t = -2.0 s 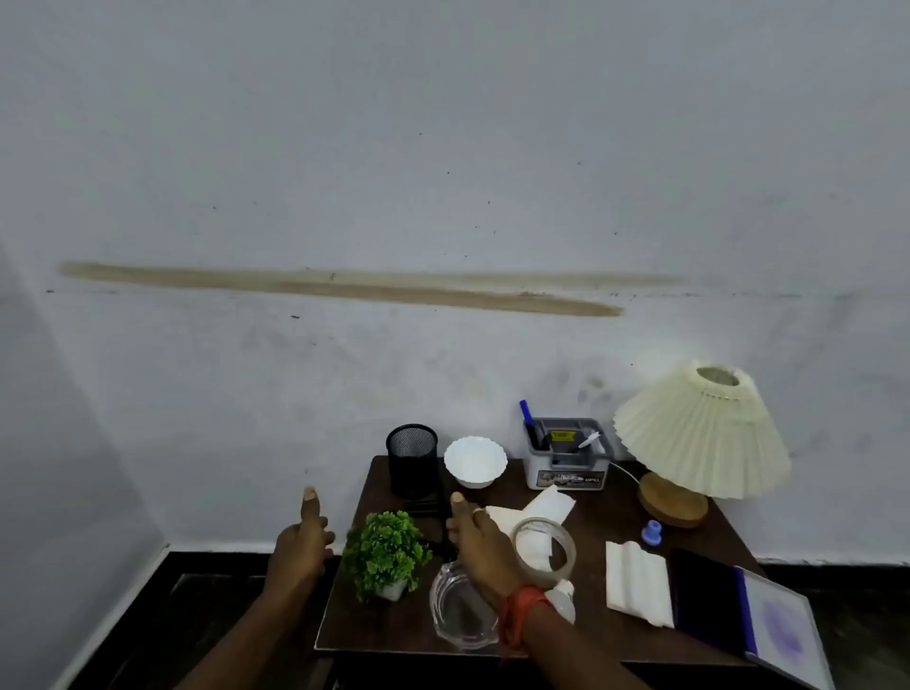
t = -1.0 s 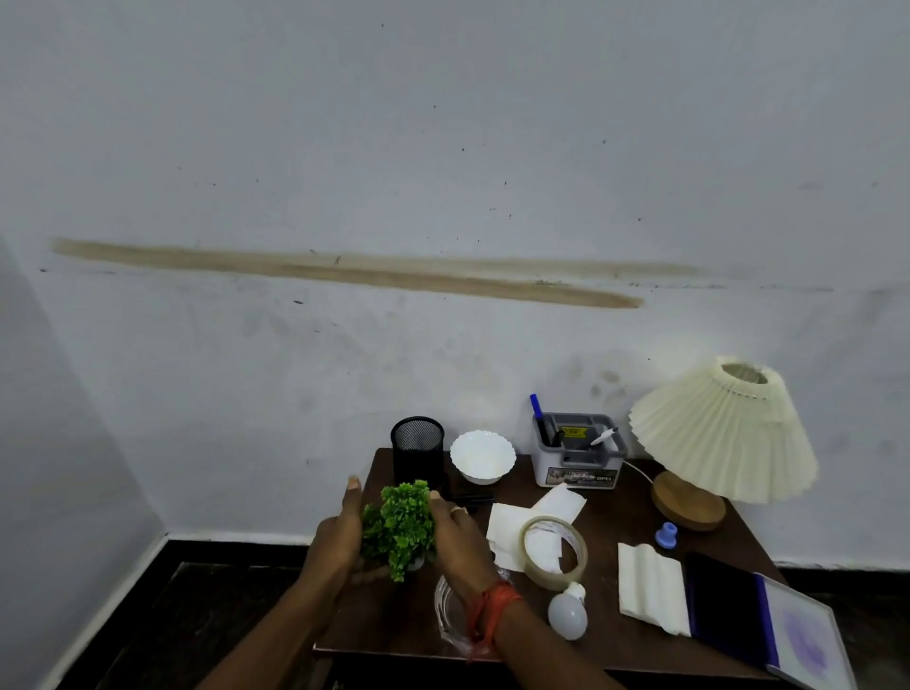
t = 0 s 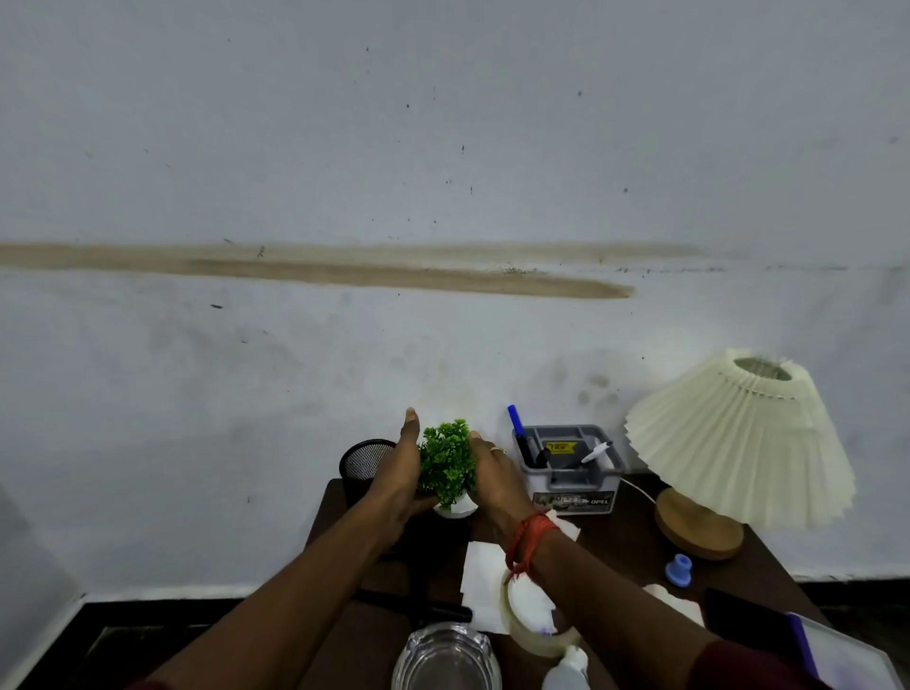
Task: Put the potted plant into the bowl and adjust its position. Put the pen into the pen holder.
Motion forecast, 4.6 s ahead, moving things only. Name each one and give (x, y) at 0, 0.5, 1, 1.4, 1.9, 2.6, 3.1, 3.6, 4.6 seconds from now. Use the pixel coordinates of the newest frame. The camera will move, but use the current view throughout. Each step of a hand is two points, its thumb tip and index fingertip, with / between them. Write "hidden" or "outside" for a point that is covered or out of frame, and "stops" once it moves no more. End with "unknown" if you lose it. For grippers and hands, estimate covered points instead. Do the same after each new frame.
pair of black pens: (535, 447) (535, 447) (535, 447) (535, 447) (535, 447) (535, 447) (537, 454) (537, 439) (367, 441)
left hand: (412, 409)/(437, 440) (429, 420)/(447, 448) (422, 433)/(431, 462) (405, 442)/(415, 480) (393, 478)/(404, 512) (491, 422)/(497, 453) (523, 424)/(544, 453) (533, 447)/(537, 433) (350, 428)/(359, 416)
right hand: (463, 429)/(453, 444) (472, 435)/(462, 447) (480, 444)/(461, 463) (502, 472)/(482, 471) (512, 533)/(497, 540) (540, 478)/(545, 464) (546, 481)/(534, 449) (545, 448)/(540, 434) (374, 432)/(368, 415)

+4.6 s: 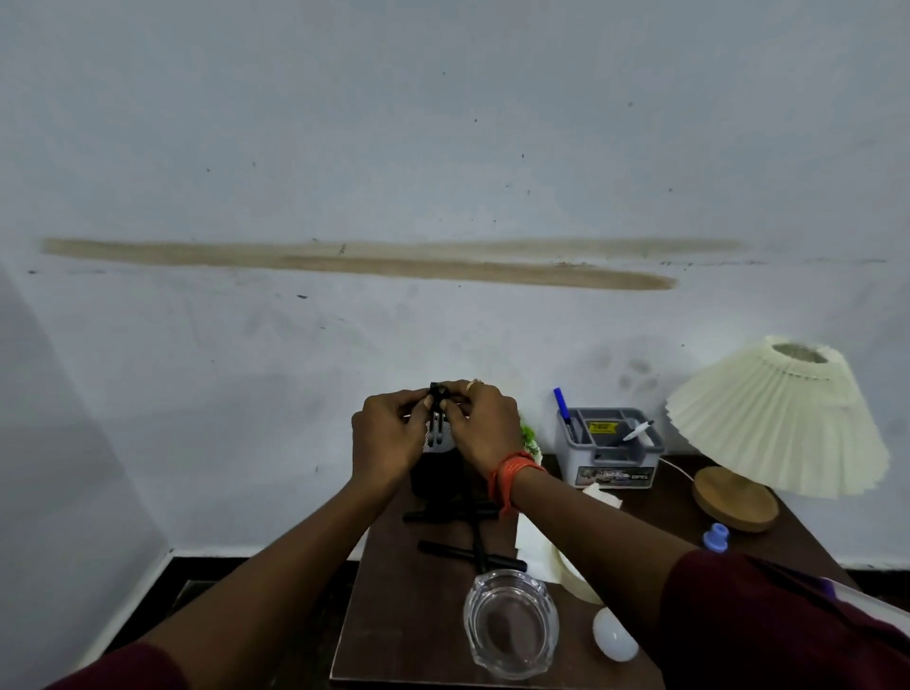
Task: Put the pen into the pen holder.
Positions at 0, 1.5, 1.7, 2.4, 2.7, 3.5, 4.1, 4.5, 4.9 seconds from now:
pen with bright blue cap: (564, 411) (564, 411) (569, 403) (575, 398) (580, 397) (462, 367) (415, 422) (439, 425) (439, 425)
pen with white cap: (637, 431) (642, 432) (643, 431) (625, 428) (611, 429) (507, 376) (452, 421) stops
left hand: (427, 399)/(432, 390) (560, 391)/(557, 393) (568, 398)/(574, 418) (584, 389)/(572, 390) (590, 389)/(579, 389) (465, 335)/(458, 333) (419, 404)/(412, 402) (425, 415)/(418, 410) (450, 513)/(448, 500)
right hand: (445, 403)/(438, 389) (640, 442)/(641, 441) (631, 437)/(634, 435) (622, 426)/(620, 423) (608, 426)/(606, 425) (513, 355)/(514, 350) (456, 413)/(458, 409) (477, 428)/(475, 422) (489, 522)/(471, 514)

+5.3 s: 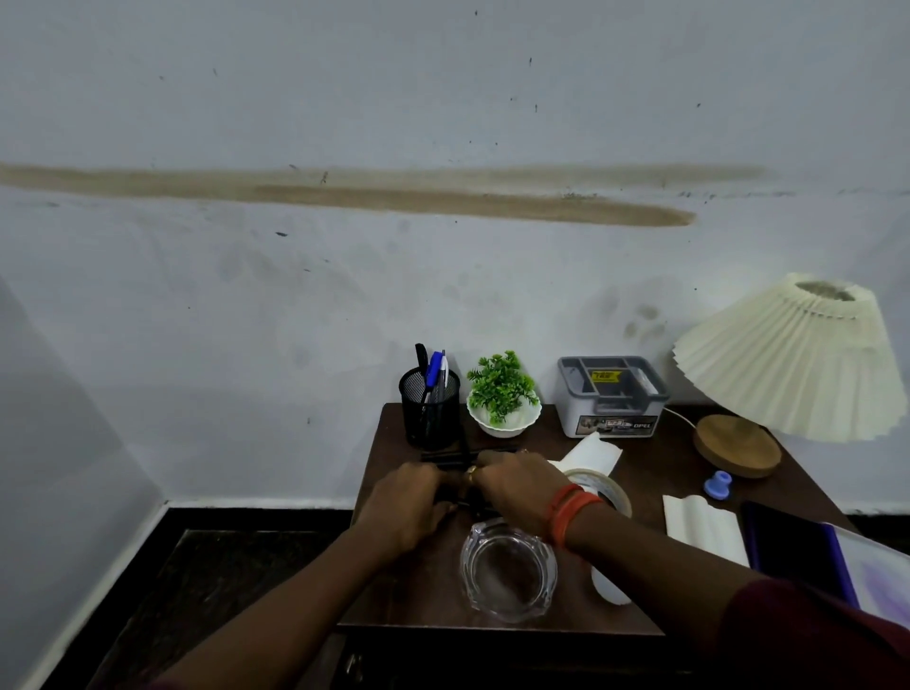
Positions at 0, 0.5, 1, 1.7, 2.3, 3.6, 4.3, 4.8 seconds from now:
dark marker pen: (458, 501) (469, 503) (404, 456) (412, 377) (438, 367) stops
black marker pen: (471, 485) (474, 479) (481, 408) (459, 371) (461, 378) stops
dark pens with blue ends: (448, 460) (448, 460) (448, 460) (448, 460) (448, 460) (454, 488) (416, 393) (428, 348)
left hand: (457, 505)/(452, 487) (460, 504)/(456, 476) (416, 463)/(406, 454) (423, 387)/(414, 380) (437, 402)/(429, 400) (471, 484)/(456, 468) (430, 398)/(419, 381) (435, 357)/(428, 344)
right hand: (482, 489)/(480, 480) (481, 476)/(467, 466) (484, 399)/(489, 386) (460, 363)/(463, 352) (493, 384)/(495, 375) (458, 481)/(473, 485) (425, 392)/(428, 388) (440, 356)/(440, 345)

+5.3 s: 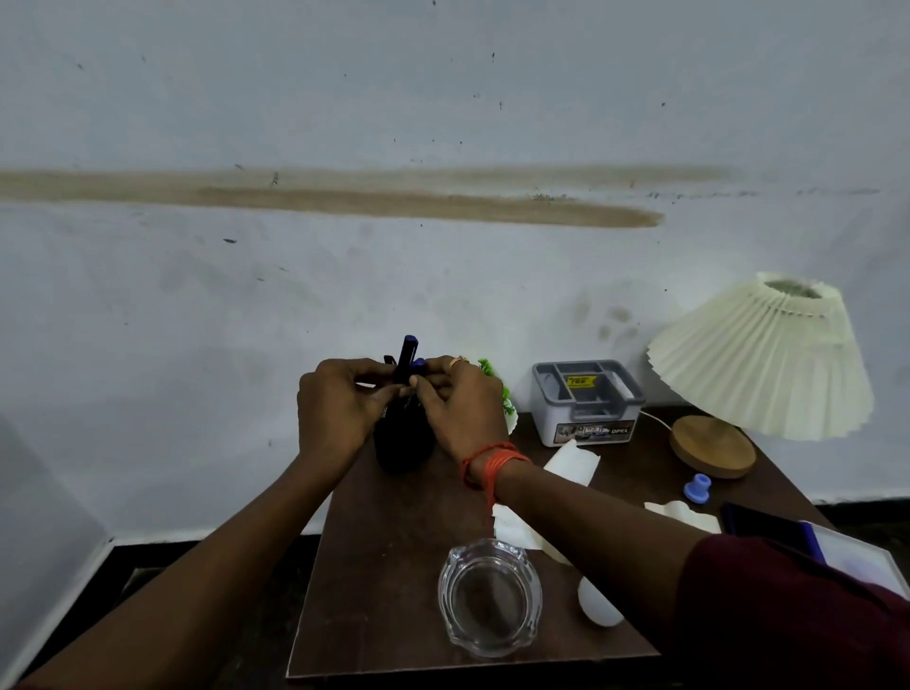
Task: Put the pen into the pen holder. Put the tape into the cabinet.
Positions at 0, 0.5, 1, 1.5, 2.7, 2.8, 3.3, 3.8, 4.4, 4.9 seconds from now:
dark pens with blue ends: (405, 368) (407, 375) (404, 406) stops
roll of clear tape: (559, 546) (559, 546) (559, 546) (559, 546) (591, 526) (593, 526) (609, 495) outside outside outside
left hand: (408, 386)/(398, 370) (408, 391)/(396, 374) (402, 413)/(389, 397) (486, 448)/(469, 438) (566, 473)/(548, 527) (565, 471)/(551, 528) (576, 435)/(562, 492) (617, 558)/(626, 643) outside (503, 680)/(524, 670)
right hand: (415, 378)/(416, 369) (424, 374)/(423, 366) (435, 406)/(430, 399) (540, 461)/(534, 459) (614, 521)/(616, 522) (615, 520)/(619, 525) (636, 496)/(620, 475) (729, 646)/(697, 603) outside outside

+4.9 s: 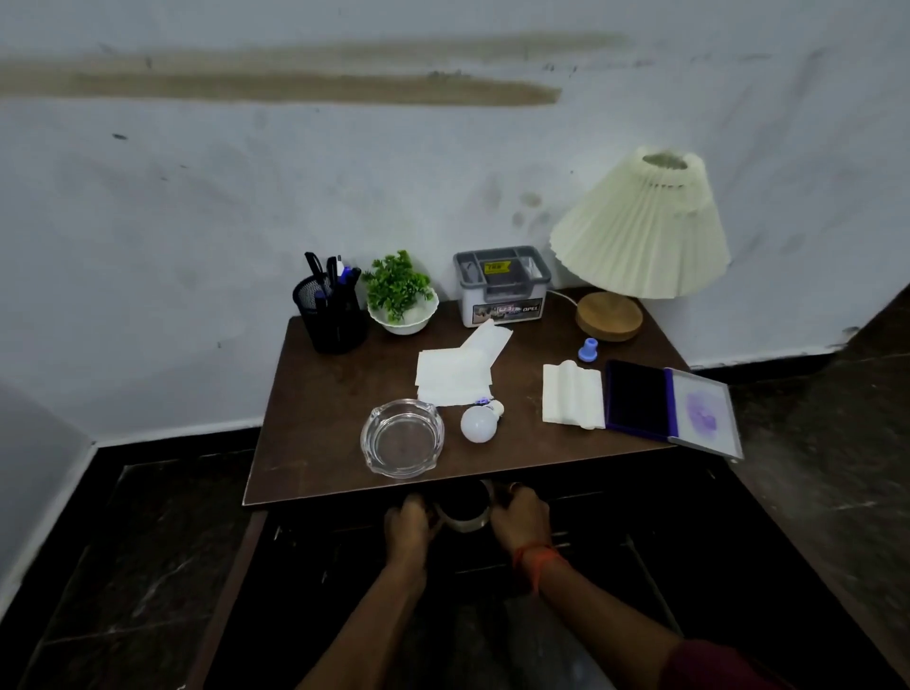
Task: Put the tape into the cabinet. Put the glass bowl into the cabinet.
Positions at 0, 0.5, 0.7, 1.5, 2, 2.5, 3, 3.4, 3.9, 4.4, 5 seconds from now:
clear glass bowl: (402, 438) (402, 438) (402, 438) (402, 438) (402, 438) (399, 444) (391, 480) (390, 558) (383, 553) (385, 516) (386, 514)
left hand: (421, 499)/(437, 490) (428, 481)/(423, 467) (433, 490)/(434, 485) (397, 523)/(408, 523) (346, 457)/(364, 447) (366, 455)/(385, 448) (351, 505)/(353, 472) (347, 595)/(351, 557) (353, 575)/(353, 555) (363, 535)/(351, 519) (361, 517)/(359, 514)
right hand: (491, 504)/(495, 502) (482, 487)/(485, 474) (477, 501)/(481, 496) (450, 518)/(453, 480) (441, 466)/(435, 451) (428, 456)/(423, 434) (421, 504)/(426, 470) (423, 578)/(421, 543) (412, 574)/(411, 541) (410, 531)/(416, 510) (410, 519)/(418, 509)

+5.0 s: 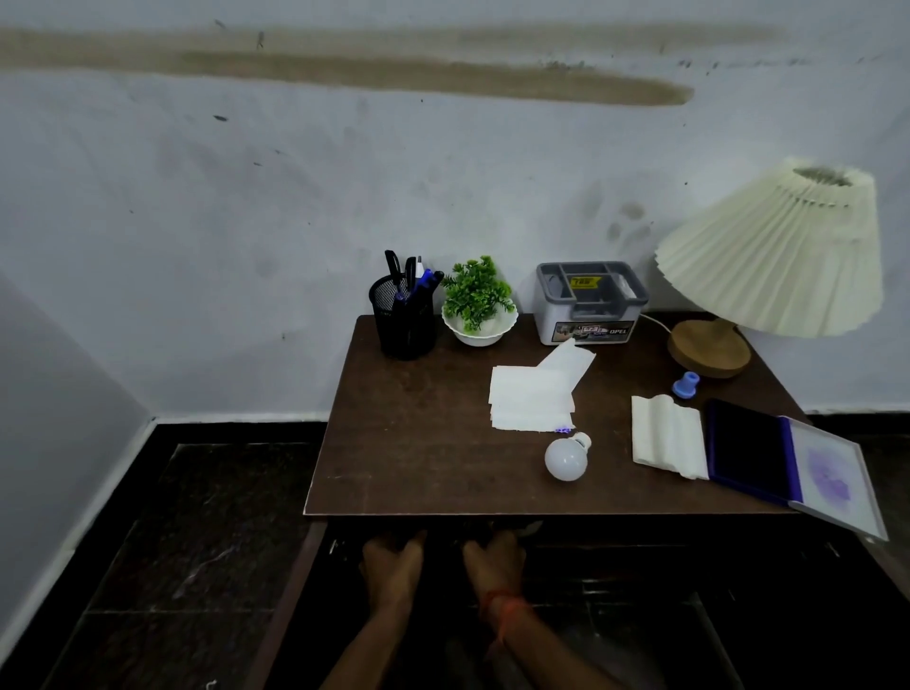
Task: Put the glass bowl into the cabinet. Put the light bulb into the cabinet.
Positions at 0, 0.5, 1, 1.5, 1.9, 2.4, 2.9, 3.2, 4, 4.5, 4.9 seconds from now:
white light bulb: (567, 457) (567, 457) (567, 457) (567, 457) (567, 457) (567, 457) (577, 466) (603, 489) (643, 596) (604, 544) (582, 526)
left hand: (418, 539)/(414, 534) (416, 542)/(390, 532) (435, 540)/(421, 531) (498, 607)/(474, 548) (559, 592)/(540, 523) (558, 459)/(554, 434) (572, 446)/(599, 455) (593, 476)/(625, 486) (632, 600)/(652, 599) (595, 545)/(613, 550) (564, 523)/(563, 518)
right hand: (469, 548)/(476, 537) (459, 542)/(467, 522) (458, 554)/(462, 532) (526, 619)/(532, 552) (606, 613)/(612, 547) (626, 501)/(618, 476) (619, 473)/(595, 461) (644, 496)/(621, 485) (690, 609)/(664, 597) (629, 550)/(612, 542) (600, 525)/(590, 524)

